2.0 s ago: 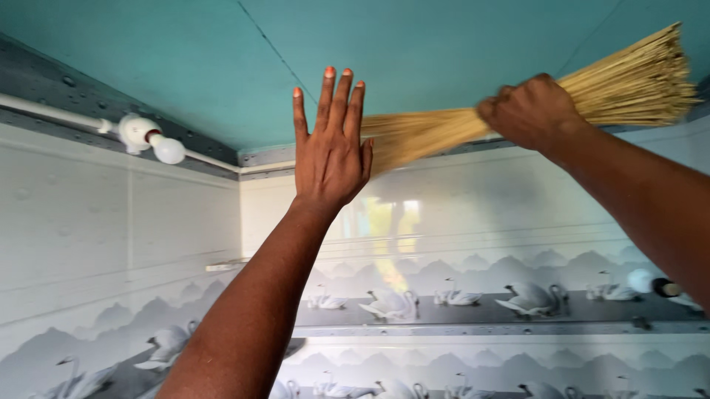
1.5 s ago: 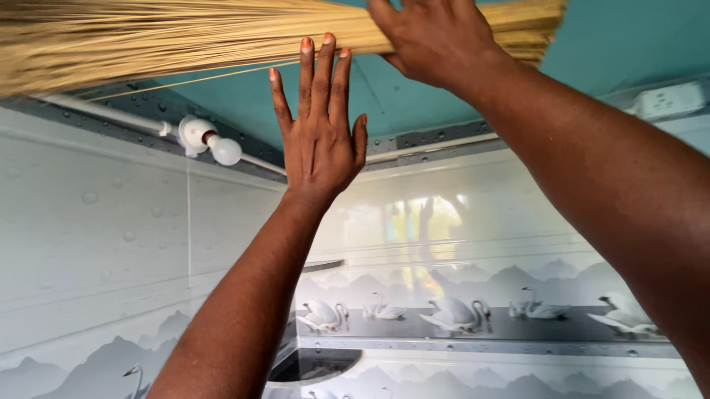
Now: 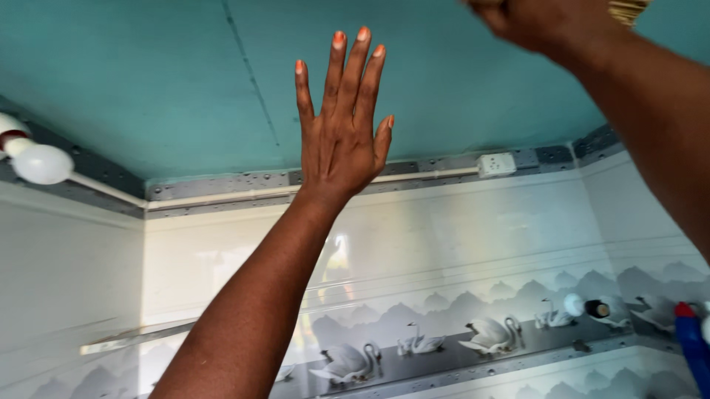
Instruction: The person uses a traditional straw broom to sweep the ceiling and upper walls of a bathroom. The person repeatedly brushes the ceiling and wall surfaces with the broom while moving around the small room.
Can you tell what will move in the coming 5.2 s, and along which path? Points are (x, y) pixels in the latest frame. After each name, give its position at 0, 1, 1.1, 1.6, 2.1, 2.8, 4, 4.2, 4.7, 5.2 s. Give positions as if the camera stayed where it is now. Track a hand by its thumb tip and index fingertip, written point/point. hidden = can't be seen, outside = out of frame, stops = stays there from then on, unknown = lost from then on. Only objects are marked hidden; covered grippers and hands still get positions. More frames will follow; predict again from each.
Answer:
straw broom: hidden (597, 9) (580, 29) (586, 75) outside (695, 14) outside outside outside (693, 167)
left hand: (386, 115)/(376, 50) (497, 132)/(506, 75) (508, 137)/(517, 81) (558, 125)/(568, 67) (564, 148)/(575, 101) (589, 131)/(590, 92) (653, 172)/(665, 138) (627, 204)/(641, 174) (591, 229)/(595, 201) (589, 231)/(592, 203)

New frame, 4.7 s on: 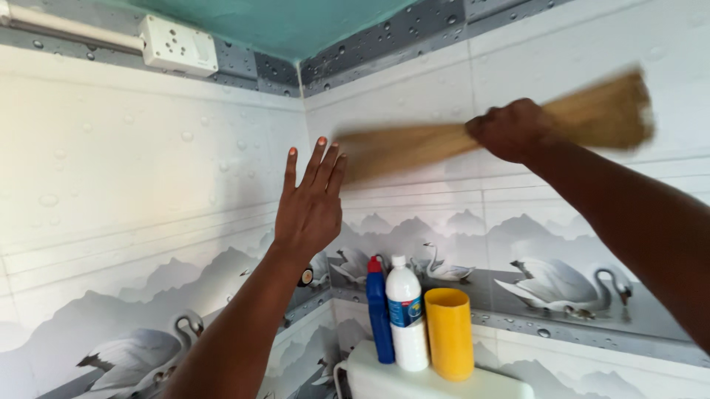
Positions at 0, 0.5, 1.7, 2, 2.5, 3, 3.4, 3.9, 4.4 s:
straw broom: (455, 137) (420, 128) (453, 138) (513, 154) (674, 91) (643, 96) (603, 148) (656, 208) (675, 214)
left hand: (332, 197)/(340, 156) (327, 198)/(334, 158) (336, 202)/(336, 159) (384, 208)/(386, 165) (443, 207)/(469, 168) (486, 202)/(514, 160) (513, 203)/(545, 159) (539, 219)/(581, 173) (548, 259)/(596, 207)
right hand: (488, 130)/(487, 118) (455, 113)/(448, 101) (496, 140)/(484, 119) (550, 174)/(555, 160) (691, 135)/outside (676, 142)/outside (657, 153)/(661, 127) outside outside

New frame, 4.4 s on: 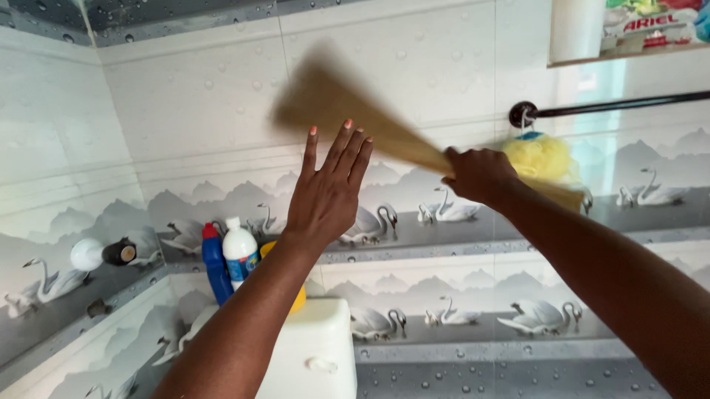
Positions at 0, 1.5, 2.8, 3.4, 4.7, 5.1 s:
straw broom: (422, 154) (540, 162) (332, 210) (205, 205) outside outside
left hand: (339, 181)/(366, 138) (338, 279)/(359, 237) (231, 344)/(235, 295) outside/(116, 355) outside outside
right hand: (443, 179)/(456, 155) (518, 197)/(546, 201) (349, 246)/(367, 230) (226, 248)/(250, 228) outside/(310, 386) outside

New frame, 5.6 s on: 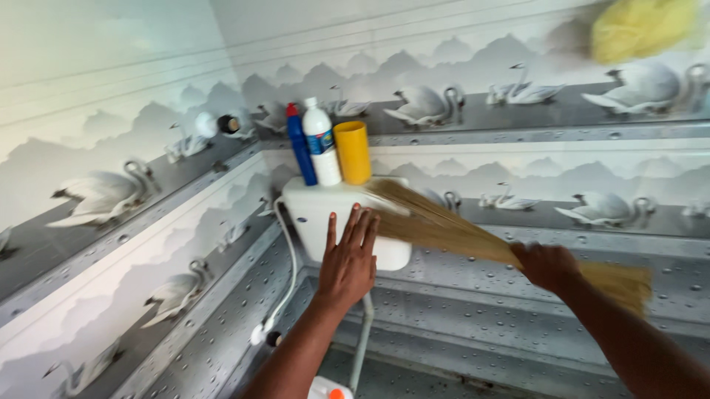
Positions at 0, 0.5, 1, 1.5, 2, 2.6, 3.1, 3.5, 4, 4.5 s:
straw broom: (494, 248) (552, 160) (520, 251) (513, 254) (583, 387) (541, 355) (413, 320) (319, 194) (53, 276) outside
left hand: (372, 255)/(372, 217) (406, 229)/(409, 189) (433, 249)/(433, 211) (436, 266)/(435, 228) (459, 291)/(458, 254) (415, 302)/(411, 266) (344, 305)/(335, 266) (183, 346)/(165, 297) outside unknown
right hand: (516, 267)/(517, 245) (604, 177)/(599, 152) (539, 269)/(548, 264) (552, 274)/(543, 249) (580, 381)/(590, 373) (540, 360)/(539, 350) (443, 329)/(441, 310) (329, 240)/(349, 228) (53, 322)/(94, 309) (53, 335)/(84, 288)

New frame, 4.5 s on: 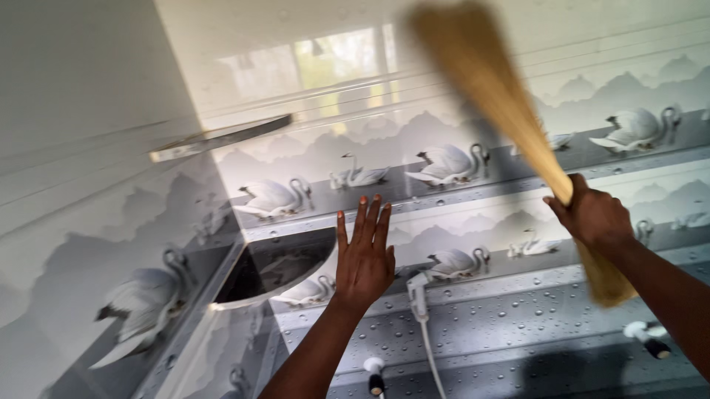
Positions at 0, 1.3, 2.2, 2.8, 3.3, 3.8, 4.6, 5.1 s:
straw broom: (538, 153) (296, 71) (348, 85) (329, 136) (335, 226) (362, 247) (377, 241) (351, 206)
left hand: (389, 247)/(386, 205) (179, 213)/(169, 158) (188, 239)/(173, 185) (197, 286)/(181, 232) (208, 321)/(197, 266) (205, 355)/(199, 301) (218, 371)/(203, 313) (223, 382)/(215, 326)
right hand: (545, 204)/(568, 185) (322, 90)/(311, 64) (364, 92)/(371, 79) (368, 149)/(347, 117) (377, 221)/(346, 199) (393, 242)/(370, 224) (400, 247)/(380, 226) (379, 204)/(365, 187)

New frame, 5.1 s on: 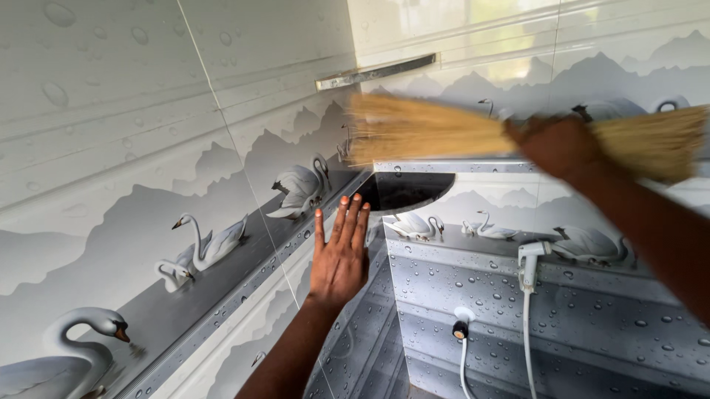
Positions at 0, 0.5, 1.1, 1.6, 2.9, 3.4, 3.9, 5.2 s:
straw broom: (499, 136) (518, 167) (566, 213) (628, 152) (516, 288) (486, 357) (456, 351) (552, 332)
left hand: (360, 246)/(362, 204) (356, 253)/(351, 209) (379, 257)/(379, 211) (416, 263)/(415, 217) (439, 354)/(423, 315) (420, 367)/(407, 327) (406, 374)/(399, 334) (509, 361)/(499, 319)
right hand: (532, 139)/(521, 119) (552, 189)/(544, 158) (579, 239)/(584, 213) (644, 198)/(673, 160) (533, 322)/(540, 310) (505, 392)/(513, 376) (463, 387)/(474, 383) (604, 347)/(584, 326)

